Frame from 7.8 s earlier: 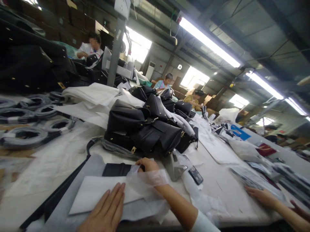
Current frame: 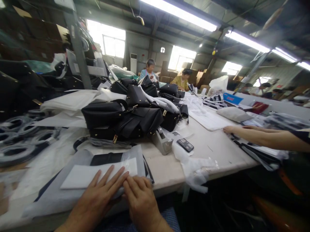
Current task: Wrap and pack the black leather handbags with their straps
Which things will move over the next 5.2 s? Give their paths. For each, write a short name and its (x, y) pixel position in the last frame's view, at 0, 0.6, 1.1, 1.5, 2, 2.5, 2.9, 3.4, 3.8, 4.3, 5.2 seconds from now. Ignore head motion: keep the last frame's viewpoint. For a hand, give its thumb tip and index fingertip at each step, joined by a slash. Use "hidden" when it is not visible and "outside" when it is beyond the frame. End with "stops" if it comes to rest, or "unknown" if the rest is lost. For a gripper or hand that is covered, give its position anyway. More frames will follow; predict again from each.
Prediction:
translucent white wrapping strip: (130, 169) (129, 185) (129, 203) (127, 201) (124, 198) (129, 202) (129, 201) (123, 199) (125, 200) (126, 195) (127, 181)
left hand: (113, 188)/(127, 174) (119, 196)/(126, 174) (120, 194)/(125, 173) (114, 190)/(129, 178) (112, 189)/(129, 178) (111, 191)/(129, 178) (112, 191)/(128, 179) (114, 195)/(128, 182) (114, 195)/(128, 182) (116, 196)/(128, 182) (117, 198)/(129, 186)
right hand: (126, 192)/(123, 181) (139, 194)/(146, 183) outside unknown

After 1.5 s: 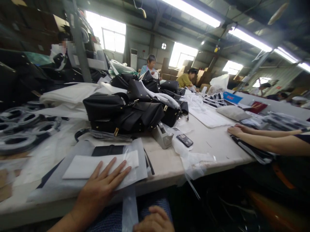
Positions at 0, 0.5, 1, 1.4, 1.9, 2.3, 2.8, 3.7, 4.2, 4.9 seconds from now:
translucent white wrapping strip: (128, 190) (126, 187) (129, 192) (130, 189) (125, 186) (127, 188) (128, 183) (129, 170) (128, 169) (127, 159)
left hand: (115, 180)/(130, 168) (113, 178)/(130, 168) (113, 180)/(130, 168) (113, 180)/(130, 169) (116, 184)/(130, 172) (116, 184)/(129, 172) (118, 184)/(129, 172) (119, 186)/(130, 175) (115, 184)/(129, 177) (123, 189)/(127, 184)

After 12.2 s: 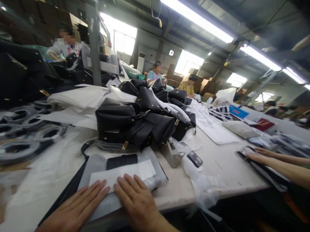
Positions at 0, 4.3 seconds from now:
right hand: (120, 205)/(113, 188) (189, 158)/(185, 149)

